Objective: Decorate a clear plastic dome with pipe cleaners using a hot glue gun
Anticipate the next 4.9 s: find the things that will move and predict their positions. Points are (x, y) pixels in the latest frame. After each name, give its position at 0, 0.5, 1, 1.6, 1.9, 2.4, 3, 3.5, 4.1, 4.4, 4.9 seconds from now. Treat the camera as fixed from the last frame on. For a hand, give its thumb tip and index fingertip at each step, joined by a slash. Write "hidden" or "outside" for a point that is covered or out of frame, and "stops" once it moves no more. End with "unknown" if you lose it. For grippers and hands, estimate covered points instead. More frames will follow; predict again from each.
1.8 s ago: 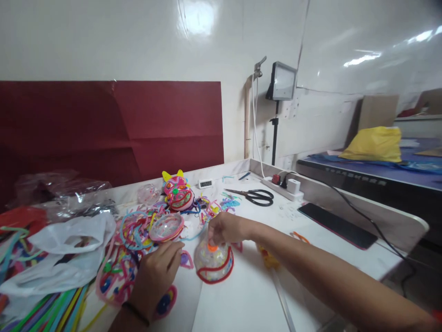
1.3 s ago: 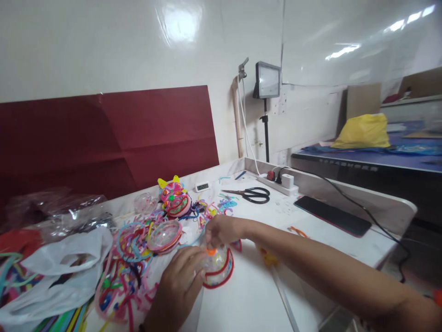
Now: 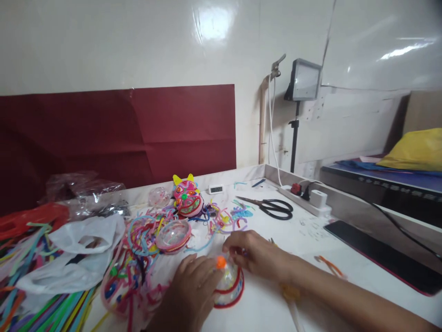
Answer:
clear dome with red pipe-cleaner smile: (227, 281) (232, 289) (223, 283) (220, 281) (219, 281) (216, 281) (221, 282) (224, 280) (224, 279) (224, 279) (221, 276)
clear dome with pink rim: (173, 236) (173, 236) (173, 236) (155, 215) (162, 216) (172, 232) stops
left hand: (208, 286)/(224, 272) (221, 294)/(223, 280) (189, 265)/(194, 248) (151, 233)/(150, 237) (157, 233)/(158, 238) (174, 249)/(184, 238) (214, 289)/(219, 257) (208, 283)/(218, 257) (209, 290)/(228, 264) (211, 286)/(222, 259) (220, 265)/(225, 257)
right hand: (236, 259)/(224, 259) (242, 273)/(216, 279) (243, 274)/(218, 274) (240, 272)/(218, 270) (239, 270)/(220, 271) (227, 273)/(220, 267) (235, 275)/(221, 268) (257, 264)/(242, 266) (315, 291)/(286, 277) (324, 294)/(293, 274) (340, 277)/(318, 264)

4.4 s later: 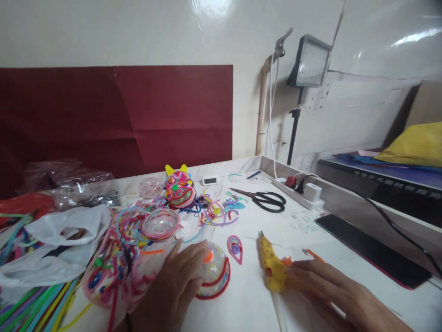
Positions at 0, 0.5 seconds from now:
left hand: (196, 278)/(208, 254) (206, 259)/(212, 251)
right hand: (308, 290)/(279, 270) (326, 273)/(306, 259)

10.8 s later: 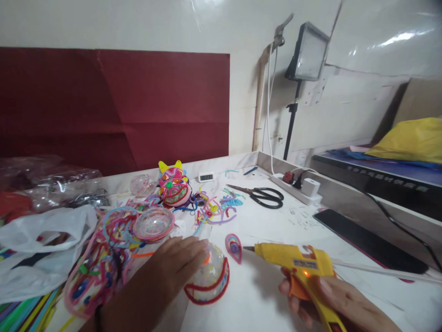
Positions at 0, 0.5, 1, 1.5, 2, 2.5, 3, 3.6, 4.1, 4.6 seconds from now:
yellow hot glue gun: hidden (298, 262) (301, 258) (290, 264) (266, 255) (275, 257) (283, 265) (271, 268) (287, 270) (287, 270)
left hand: (183, 269)/(213, 254) (186, 275)/(205, 261) (176, 278)/(201, 263) (169, 281)/(196, 261) (174, 281)/(202, 265) (167, 279)/(199, 265) (175, 281)/(200, 267) (167, 279)/(196, 263) (173, 283)/(198, 267) (176, 281)/(199, 267)

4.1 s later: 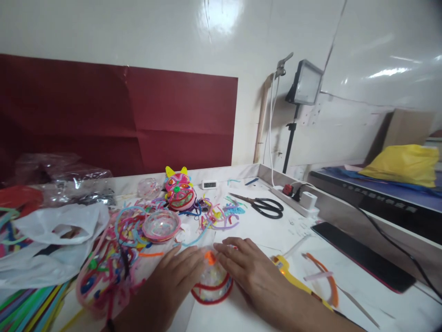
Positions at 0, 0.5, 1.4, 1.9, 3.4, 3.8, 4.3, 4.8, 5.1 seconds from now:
clear dome with red pipe-cleaner smile: (212, 276) (212, 276) (212, 275) (213, 276) (215, 276) (221, 273) (225, 271) (222, 273) (217, 274)
left hand: (185, 278)/(208, 266) (188, 277)/(208, 266) (186, 277)/(211, 267) (190, 277)/(210, 268) (190, 278)/(210, 265) (200, 282)/(217, 259) (206, 290)/(219, 260) (204, 288)/(215, 257) (193, 270)/(200, 243)
right hand: (226, 271)/(211, 257) (224, 270)/(210, 256) (222, 274)/(212, 260) (224, 269)/(212, 259) (227, 269)/(213, 254) (236, 260)/(224, 257) (236, 259)/(227, 261) (235, 261)/(226, 262) (240, 260)/(231, 265)

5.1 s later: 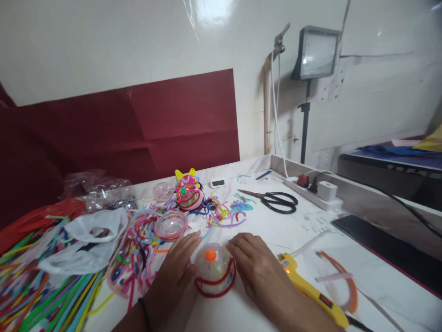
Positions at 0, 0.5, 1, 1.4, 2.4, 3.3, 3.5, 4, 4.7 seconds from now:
yellow hot glue gun: (297, 278) (297, 278) (297, 278) (297, 278) (297, 278) (297, 278) (297, 278) (297, 278) (286, 276)
left hand: (194, 265)/(200, 241) (213, 290)/(215, 251) (215, 289)/(218, 255) (218, 290)/(220, 254) (206, 282)/(221, 257) (208, 281)/(222, 258) (207, 280)/(222, 258) (207, 280)/(222, 256) (205, 278)/(220, 252)
right hand: (237, 258)/(228, 262) (244, 253)/(230, 255) (238, 257)/(228, 261) (222, 272)/(221, 278) (225, 263)/(225, 272) (222, 267)/(221, 278) (218, 266)/(222, 280) (224, 260)/(225, 272) (260, 262)/(253, 254)

